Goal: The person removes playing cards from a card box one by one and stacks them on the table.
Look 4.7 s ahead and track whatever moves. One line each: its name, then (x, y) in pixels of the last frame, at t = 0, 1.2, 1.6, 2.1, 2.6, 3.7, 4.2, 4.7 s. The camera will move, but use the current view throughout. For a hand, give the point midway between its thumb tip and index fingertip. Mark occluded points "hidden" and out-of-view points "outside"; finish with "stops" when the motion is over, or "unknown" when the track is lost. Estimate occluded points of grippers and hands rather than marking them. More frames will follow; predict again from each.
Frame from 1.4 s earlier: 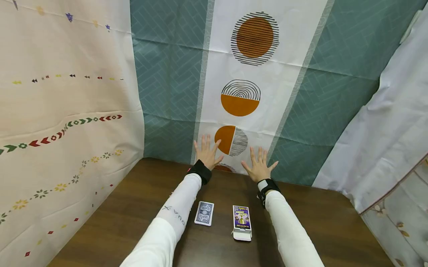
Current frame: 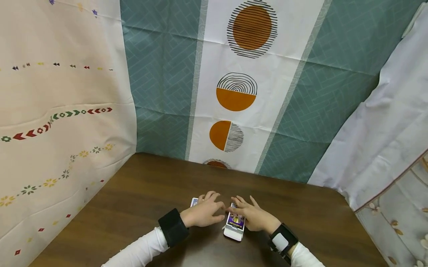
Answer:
purple card box: (235, 222) (236, 216) (237, 215) (237, 216) (244, 212) stops
blue-backed playing card: hidden hidden hidden hidden (225, 207) (214, 196) (195, 200) (197, 206)
left hand: (222, 216) (221, 216) (224, 216) (224, 218) (220, 209) (200, 195) (190, 189) (192, 195)

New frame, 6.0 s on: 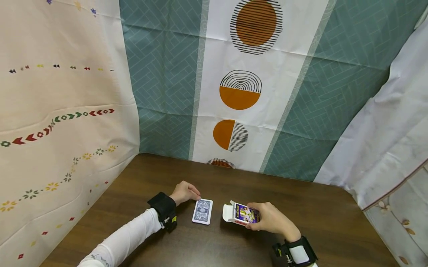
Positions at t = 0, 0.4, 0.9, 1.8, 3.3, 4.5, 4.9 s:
blue-backed playing card: hidden hidden hidden hidden (221, 201) (202, 208) (201, 208)
left hand: (198, 198) (198, 198) (196, 193) (228, 210) (208, 201) (197, 195) (196, 195)

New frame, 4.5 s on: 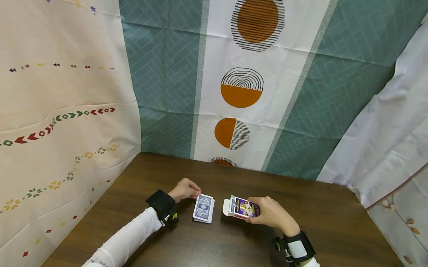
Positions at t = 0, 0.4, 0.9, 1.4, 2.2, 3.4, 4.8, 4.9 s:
blue-backed playing card: hidden hidden hidden hidden hidden (229, 207) (208, 200) (206, 200)
left hand: (198, 194) (198, 194) (197, 196) (197, 196) (196, 195) (227, 212) (197, 193) (195, 191)

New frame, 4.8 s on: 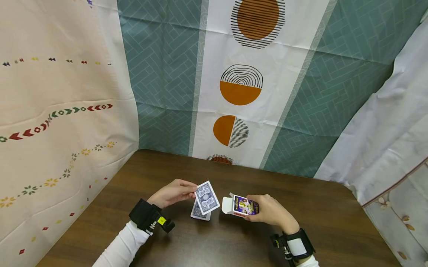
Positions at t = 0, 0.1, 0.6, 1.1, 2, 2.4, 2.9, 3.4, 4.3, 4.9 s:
blue-backed playing card: (207, 197) (205, 198) (198, 203) (203, 205) (203, 207) (203, 208) (200, 206) stops
left hand: (195, 190) (194, 189) (193, 190) (197, 192) (197, 195) (196, 195) (211, 195) (228, 205) stops

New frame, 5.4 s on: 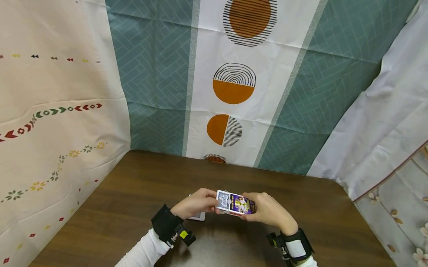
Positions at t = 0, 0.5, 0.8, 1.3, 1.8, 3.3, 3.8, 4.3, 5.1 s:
blue-backed playing card: (225, 201) (221, 194) (217, 192) (202, 187) (194, 193) (193, 205) (197, 205) stops
left hand: (220, 202) (212, 196) (206, 188) (192, 182) (187, 185) (189, 195) (189, 192) (223, 207) (223, 211)

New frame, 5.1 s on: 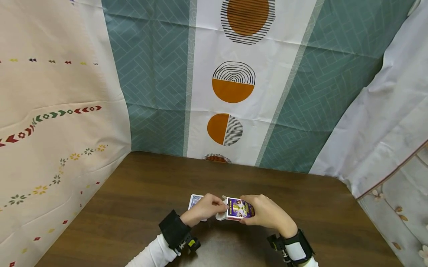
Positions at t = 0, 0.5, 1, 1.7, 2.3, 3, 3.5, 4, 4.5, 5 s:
blue-backed playing card: hidden (226, 204) (225, 203) (219, 199) (199, 202) (196, 205) (196, 206) (198, 205) (199, 206) (200, 209)
left hand: (225, 211) (223, 207) (220, 208) (205, 194) (192, 189) (189, 192) (190, 195) (192, 195) (192, 195) (221, 205)

